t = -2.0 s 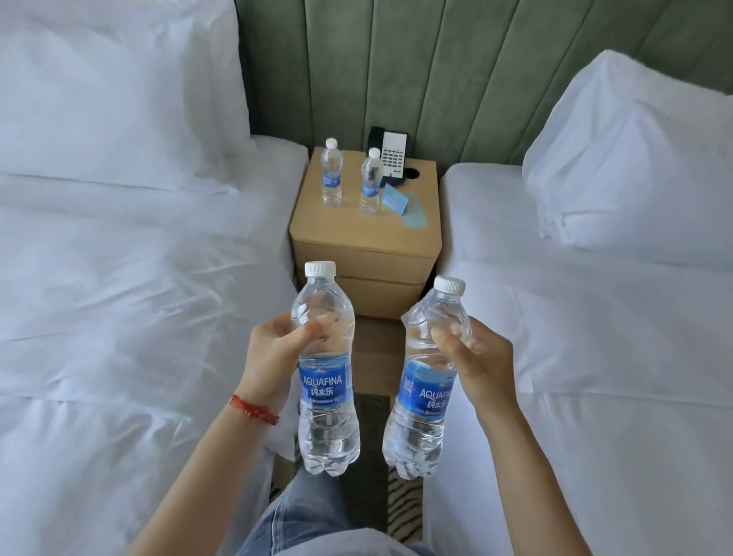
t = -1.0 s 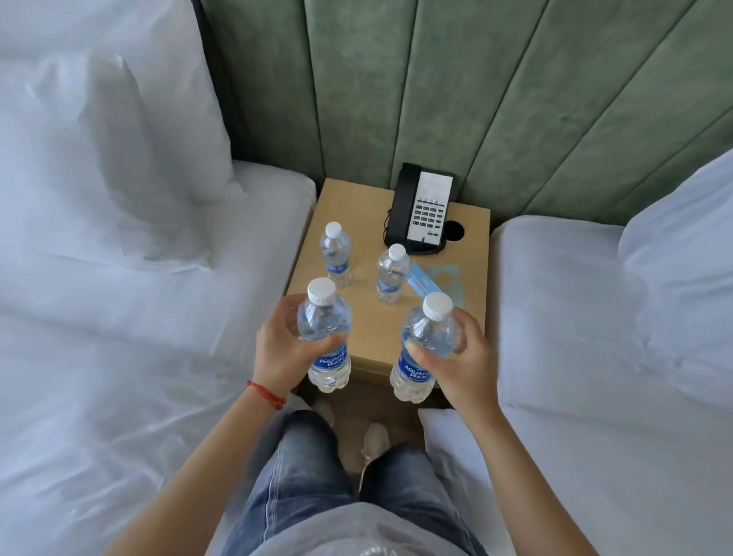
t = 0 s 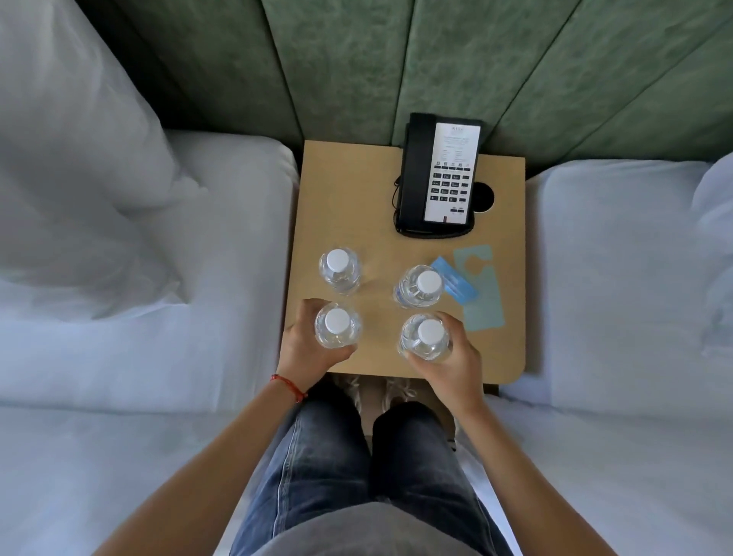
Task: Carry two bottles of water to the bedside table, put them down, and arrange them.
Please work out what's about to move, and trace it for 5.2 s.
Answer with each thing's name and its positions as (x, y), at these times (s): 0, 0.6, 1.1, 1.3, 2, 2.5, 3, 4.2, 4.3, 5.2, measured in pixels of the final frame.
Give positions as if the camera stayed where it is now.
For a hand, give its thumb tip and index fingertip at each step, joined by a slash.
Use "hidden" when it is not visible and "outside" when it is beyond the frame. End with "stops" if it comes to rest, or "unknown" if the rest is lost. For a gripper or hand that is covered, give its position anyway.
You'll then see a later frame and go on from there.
clear water bottle with blue label: (340, 269) (340, 269) (340, 269) (340, 269) (341, 270) (331, 203) (337, 149) (338, 145) (338, 145) (343, 131)
clear water bottle with blue label: (418, 288) (418, 288) (418, 288) (418, 288) (415, 283) (380, 208) (378, 147) (382, 142) (380, 141) (383, 129)
left hand: (357, 346)/(330, 308) (354, 347)/(333, 306) (352, 347)/(321, 298) (346, 328)/(311, 285) (347, 272)/(336, 244) (332, 188)/(319, 166) (341, 135)/(330, 114) (346, 136)/(333, 108) (346, 137)/(333, 109) (349, 121)/(337, 97)
right hand: (402, 351)/(428, 316) (407, 356)/(432, 320) (411, 354)/(442, 312) (424, 326)/(451, 288) (409, 288)/(417, 263) (374, 195)/(383, 175) (371, 131)/(378, 112) (371, 137)/(382, 109) (370, 136)/(381, 108) (373, 123)/(384, 96)

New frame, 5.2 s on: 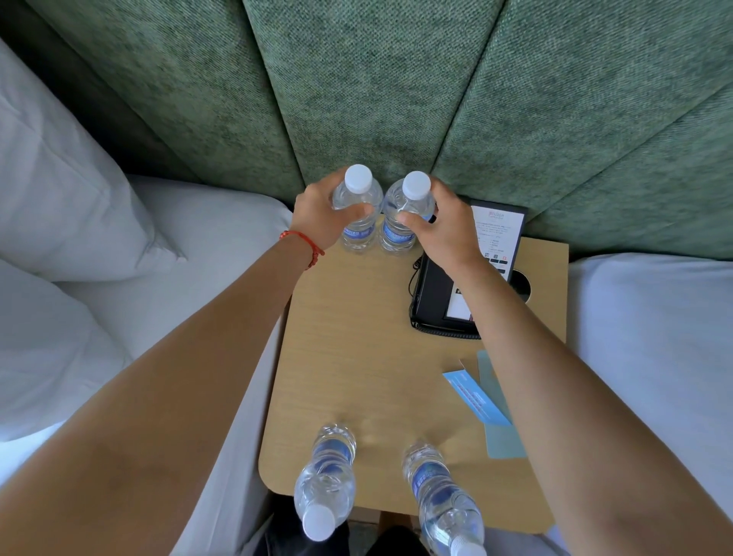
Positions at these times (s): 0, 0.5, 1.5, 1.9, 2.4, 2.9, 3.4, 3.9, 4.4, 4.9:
clear water bottle with blue label: (328, 479) (328, 479) (328, 479) (327, 470) (322, 404) (334, 295) (343, 279) (344, 278) (348, 280) (350, 272)
clear water bottle with blue label: (443, 504) (443, 504) (443, 504) (441, 498) (405, 425) (402, 309) (398, 292) (400, 292) (400, 290) (400, 283)
left hand: (367, 207)/(354, 174) (346, 276)/(339, 258) (342, 527)/(326, 471) (336, 511)/(318, 462) (324, 417)/(309, 380) (339, 295)/(329, 264) (350, 278)/(343, 247) (356, 288)/(342, 248) (356, 299)/(346, 246) (359, 298)/(343, 254)
right hand: (397, 214)/(413, 180) (413, 284)/(436, 252) outside/(455, 507) (440, 539)/(456, 501) (402, 441)/(419, 405) (396, 308)/(412, 280) (389, 291)/(404, 264) (382, 307)/(408, 265) (380, 311)/(410, 263) (382, 307)/(409, 258)

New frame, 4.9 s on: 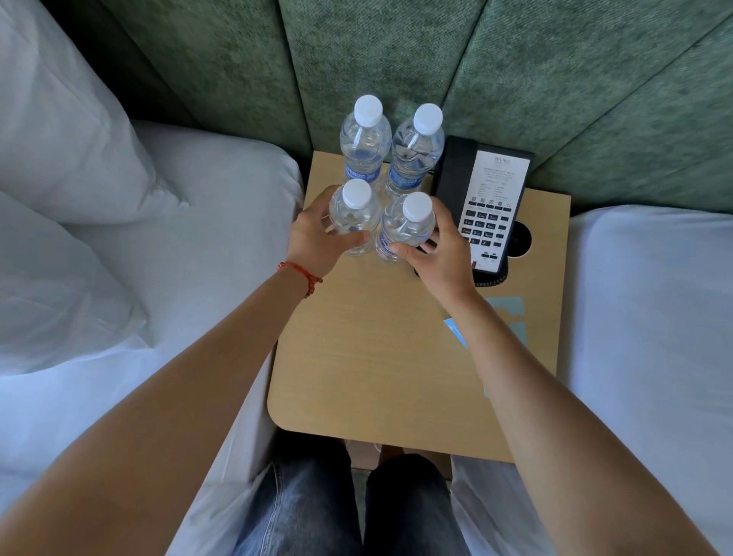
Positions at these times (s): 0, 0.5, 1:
clear water bottle with blue label: (356, 216) (360, 192) (359, 193)
clear water bottle with blue label: (405, 227) (408, 198) (408, 199)
left hand: (366, 237)/(351, 194) (370, 210)/(355, 167) (368, 210)/(342, 163)
right hand: (389, 245)/(416, 198) (393, 218)/(419, 172) (392, 218)/(431, 171)

